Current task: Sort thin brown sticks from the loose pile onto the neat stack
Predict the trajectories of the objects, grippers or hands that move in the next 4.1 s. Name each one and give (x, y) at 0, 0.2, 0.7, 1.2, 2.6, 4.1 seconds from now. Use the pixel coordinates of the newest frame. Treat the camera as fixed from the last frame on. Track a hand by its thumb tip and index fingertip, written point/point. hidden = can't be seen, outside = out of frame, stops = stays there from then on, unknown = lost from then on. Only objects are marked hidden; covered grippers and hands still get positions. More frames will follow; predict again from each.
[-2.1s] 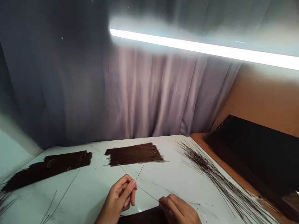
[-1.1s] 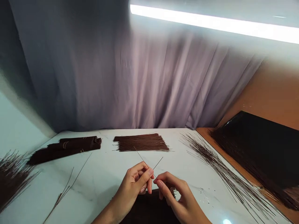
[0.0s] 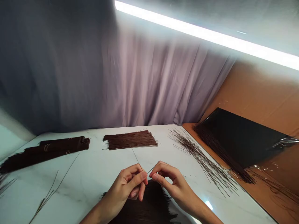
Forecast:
thin brown stick: (138, 162) (140, 164) (140, 164) (144, 174) (137, 164) (141, 181)
thin brown stick: (149, 172) (150, 180) (145, 166) (150, 178) (146, 170) (149, 178)
left hand: (148, 170)/(146, 184) (150, 177)/(147, 191) (146, 168)/(144, 181) (150, 179)/(145, 197) (145, 168)/(144, 181) (151, 182)/(145, 192)
right hand: (152, 174)/(151, 181) (153, 174)/(153, 182) (155, 179)/(153, 187) (154, 172)/(155, 178) (154, 175)/(152, 180) (163, 171)/(154, 175)

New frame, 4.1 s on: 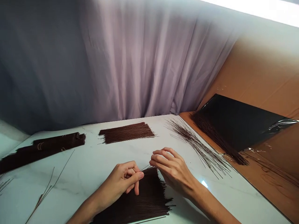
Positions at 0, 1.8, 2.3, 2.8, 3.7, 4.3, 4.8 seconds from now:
thin brown stick: (135, 172) (133, 154) (188, 132) hidden hidden hidden hidden
thin brown stick: (144, 169) (130, 154) (188, 132) hidden hidden hidden hidden
thin brown stick: hidden hidden hidden hidden (139, 169) (136, 166) (133, 164)
left hand: (146, 173)/(140, 182) (133, 154)/(136, 166) (135, 175)/(135, 177) (132, 178)/(132, 181) (135, 166)/(133, 181) (133, 166)/(131, 176) (132, 163)/(130, 177)

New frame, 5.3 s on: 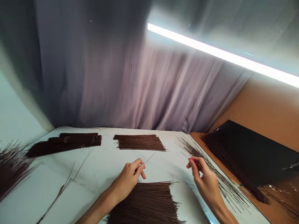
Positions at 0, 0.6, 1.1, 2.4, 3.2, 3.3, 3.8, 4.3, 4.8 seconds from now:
thin brown stick: (146, 162) (144, 158) (144, 156) (146, 157) (148, 158) (148, 158) (150, 159) (153, 163) (154, 163)
thin brown stick: (185, 157) (147, 167) (147, 166) (147, 165) (147, 165) (146, 163) (145, 163) (147, 165) (151, 165)
left hand: (146, 163)/(145, 173) (144, 157)/(144, 165) (145, 157)/(142, 167) (146, 157)/(141, 167) (148, 159)/(145, 167) (149, 159)/(145, 167) (149, 160)/(146, 169) (154, 163)/(149, 172) (153, 164)/(151, 170)
right hand: (189, 162)/(188, 163) (165, 182)/(163, 189) (164, 184)/(161, 186) (164, 189)/(161, 190) (165, 187)/(160, 188) stops

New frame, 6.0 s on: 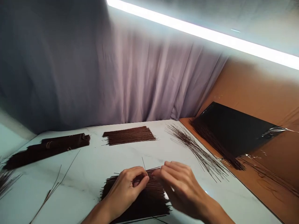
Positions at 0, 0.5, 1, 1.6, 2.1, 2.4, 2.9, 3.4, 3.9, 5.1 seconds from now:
thin brown stick: (149, 174) (149, 176) (144, 166) (142, 164) (143, 164) (141, 163) (144, 170) hidden hidden (144, 159)
thin brown stick: (145, 167) (146, 166) (136, 159) (136, 159) (127, 158) (127, 158) (128, 160) (133, 166) hidden (145, 166)
left hand: (149, 177)/(147, 188) (153, 179)/(150, 192) (142, 161)/(142, 173) (143, 161)/(140, 174) (145, 163)/(142, 170) (144, 164)/(138, 172) (146, 169)/(139, 176) (145, 180)/(140, 185) (148, 178)/(143, 185) (147, 168)/(145, 176)
right hand: (161, 176)/(156, 181) (155, 169)/(153, 175) (155, 181)/(155, 190) (159, 180)/(155, 189) (153, 180)/(149, 182) (166, 161)/(165, 165) (167, 171)/(168, 178) (165, 169)/(161, 167) (162, 165)/(154, 167) (157, 164)/(151, 165)

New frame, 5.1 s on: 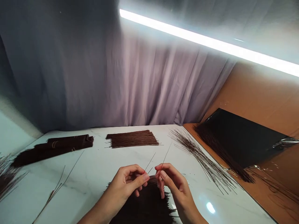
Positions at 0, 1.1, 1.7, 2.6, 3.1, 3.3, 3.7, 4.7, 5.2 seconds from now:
thin brown stick: (148, 165) (138, 166) (139, 169) (143, 171) (185, 149) (199, 149) hidden hidden hidden
thin brown stick: (149, 172) (138, 167) (140, 170) (143, 169) (185, 149) (199, 149) hidden hidden hidden
thin brown stick: (164, 159) (146, 159) (144, 160) (143, 158) (184, 147) (199, 148) hidden hidden hidden
thin brown stick: hidden hidden hidden hidden hidden hidden hidden (156, 169) (162, 158)
left hand: (152, 175)/(149, 183) (149, 166)/(146, 173) (144, 162)/(143, 169) (137, 156)/(142, 165) (146, 187)/(148, 189) outside/(153, 222) (151, 219)/(151, 216) (144, 176)/(140, 174) (142, 183)/(145, 188)
right hand: (162, 170)/(155, 171) (150, 187)/(146, 191) (150, 183)/(145, 193) (150, 182)/(146, 193) (189, 151)/(188, 153) (207, 151)/(205, 153) (176, 160)/(173, 156) (169, 171)/(169, 179) (171, 164)/(170, 170)

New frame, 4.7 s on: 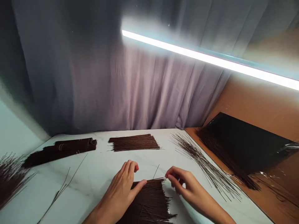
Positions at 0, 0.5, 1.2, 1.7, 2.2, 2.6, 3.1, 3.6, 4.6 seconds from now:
thin brown stick: (156, 172) (162, 161) (156, 161) (152, 160) (153, 163) (157, 162) (166, 155) stops
left hand: (144, 179)/(140, 177) (142, 186)/(145, 192) (136, 203)/(141, 192) (148, 223)/(147, 181) outside/(150, 189) (150, 217)/(155, 192) (137, 144)/(137, 140) unknown
right hand: (168, 174)/(169, 183) (170, 168)/(170, 173) (160, 212)/(157, 197) (167, 172)/(163, 173) (165, 172)/(165, 182) (166, 171)/(164, 179) (176, 169)/(169, 164) (175, 166)/(169, 165) (173, 165)/(168, 164)

